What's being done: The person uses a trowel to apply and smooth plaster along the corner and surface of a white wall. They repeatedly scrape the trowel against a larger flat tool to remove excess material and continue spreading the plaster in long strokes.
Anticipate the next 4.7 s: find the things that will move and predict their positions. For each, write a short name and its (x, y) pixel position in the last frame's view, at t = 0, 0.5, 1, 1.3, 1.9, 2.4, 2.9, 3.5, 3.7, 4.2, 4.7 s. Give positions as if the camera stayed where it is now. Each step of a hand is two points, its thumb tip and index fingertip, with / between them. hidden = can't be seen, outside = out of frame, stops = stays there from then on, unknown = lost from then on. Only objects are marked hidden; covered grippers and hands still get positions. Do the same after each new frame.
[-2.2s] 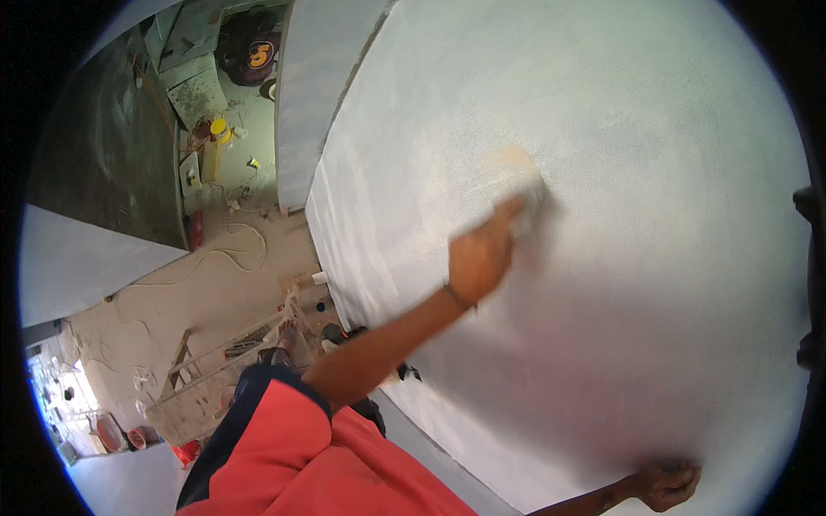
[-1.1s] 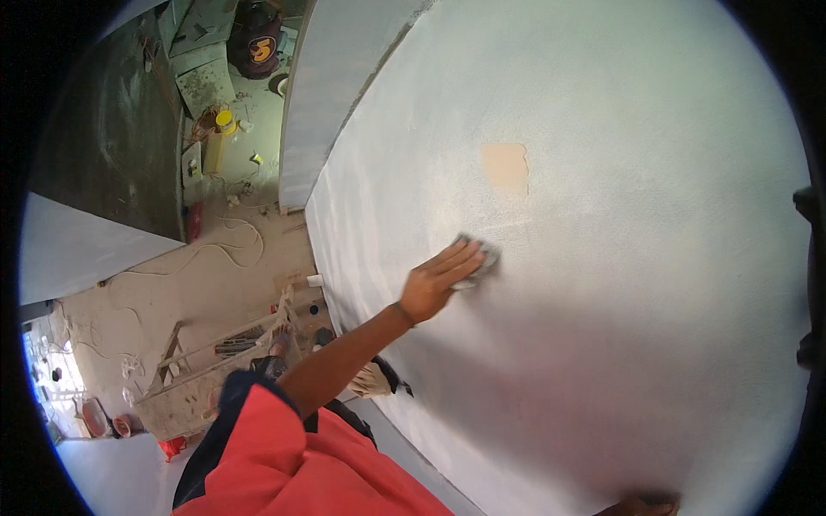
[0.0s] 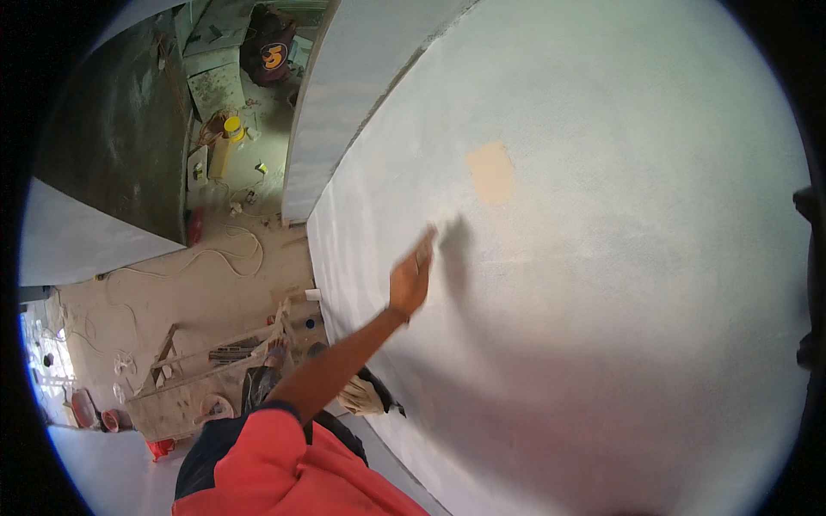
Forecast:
small metal putty trowel: (430, 241) (477, 283) (424, 229) (467, 158) (512, 202) (504, 158) (435, 109) (476, 152) (477, 208) (483, 258) (472, 222)
left hand: (430, 252)/(433, 229) (460, 293)/(474, 271) (422, 237)/(427, 213) (463, 173)/(465, 160) (491, 221)/(499, 195) (490, 201)/(497, 172) (440, 132)/(436, 113) (463, 170)/(462, 158) (450, 222)/(463, 203) (459, 253)/(479, 235) (452, 231)/(466, 214)

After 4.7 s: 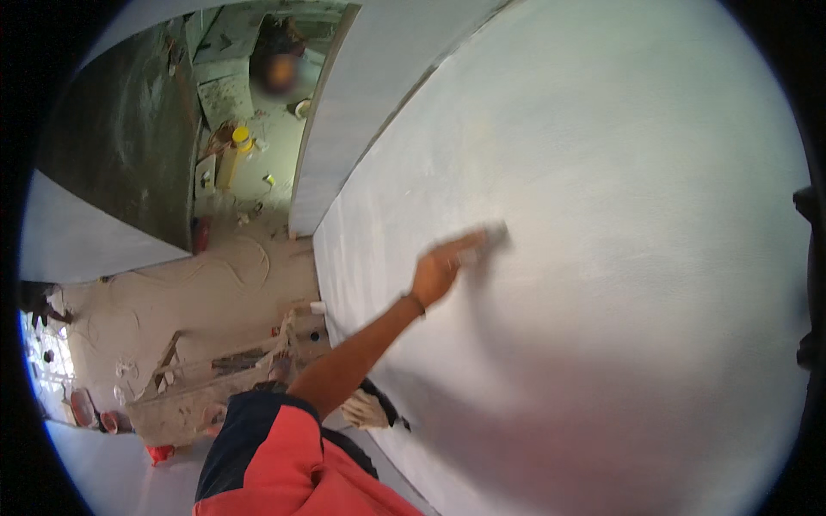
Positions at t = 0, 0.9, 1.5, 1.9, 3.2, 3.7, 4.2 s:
small metal putty trowel: (483, 244) (434, 146) (473, 89) (495, 293) (448, 263) (520, 83) (557, 52)
left hand: (464, 252)/(478, 235) (433, 157)/(433, 154) (463, 106)/(453, 100) (475, 297)/(498, 285) (422, 269)/(450, 256) (493, 104)/(507, 89) (526, 57)/(546, 47)

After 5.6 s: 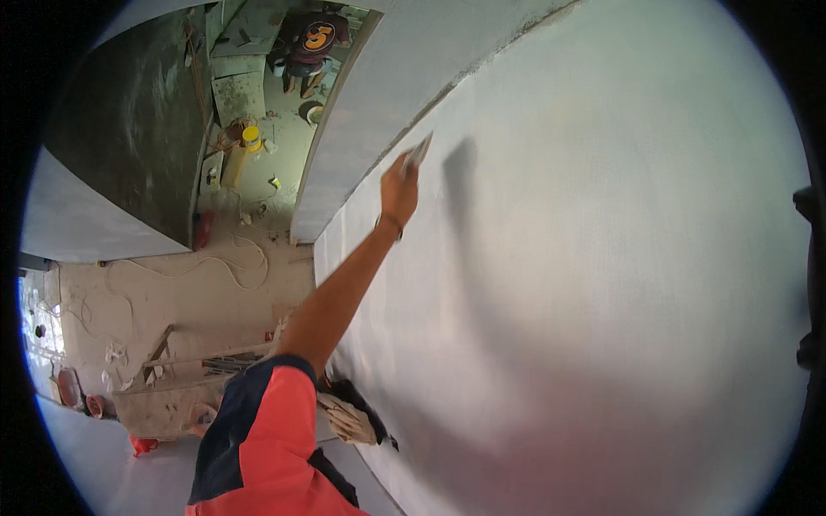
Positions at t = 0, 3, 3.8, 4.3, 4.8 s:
small metal putty trowel: (418, 154) (431, 206) (428, 105) (347, 316) (177, 403)
left hand: (413, 166)/(413, 152) (427, 209)/(445, 195) (420, 109)/(417, 102) (337, 326)/(349, 311) (182, 407)/(177, 402)

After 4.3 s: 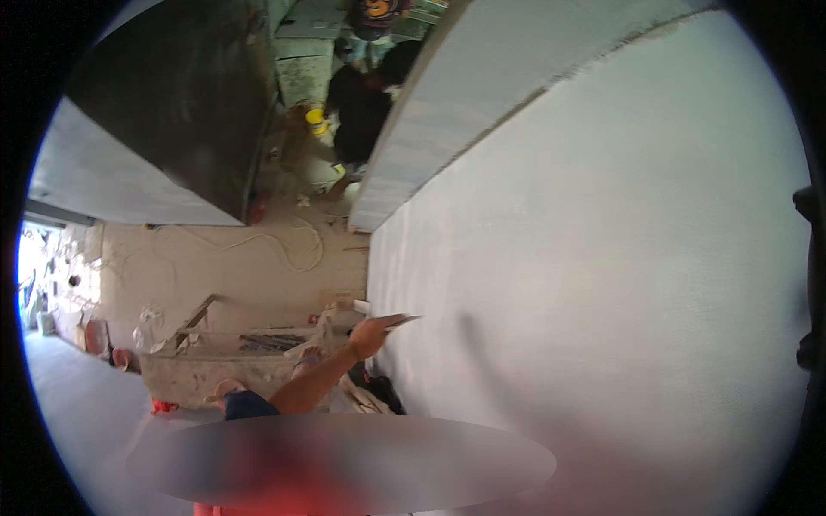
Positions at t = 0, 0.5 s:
small metal putty trowel: (401, 321) (205, 379)
left hand: (388, 330)/(403, 316) (209, 384)/(206, 378)

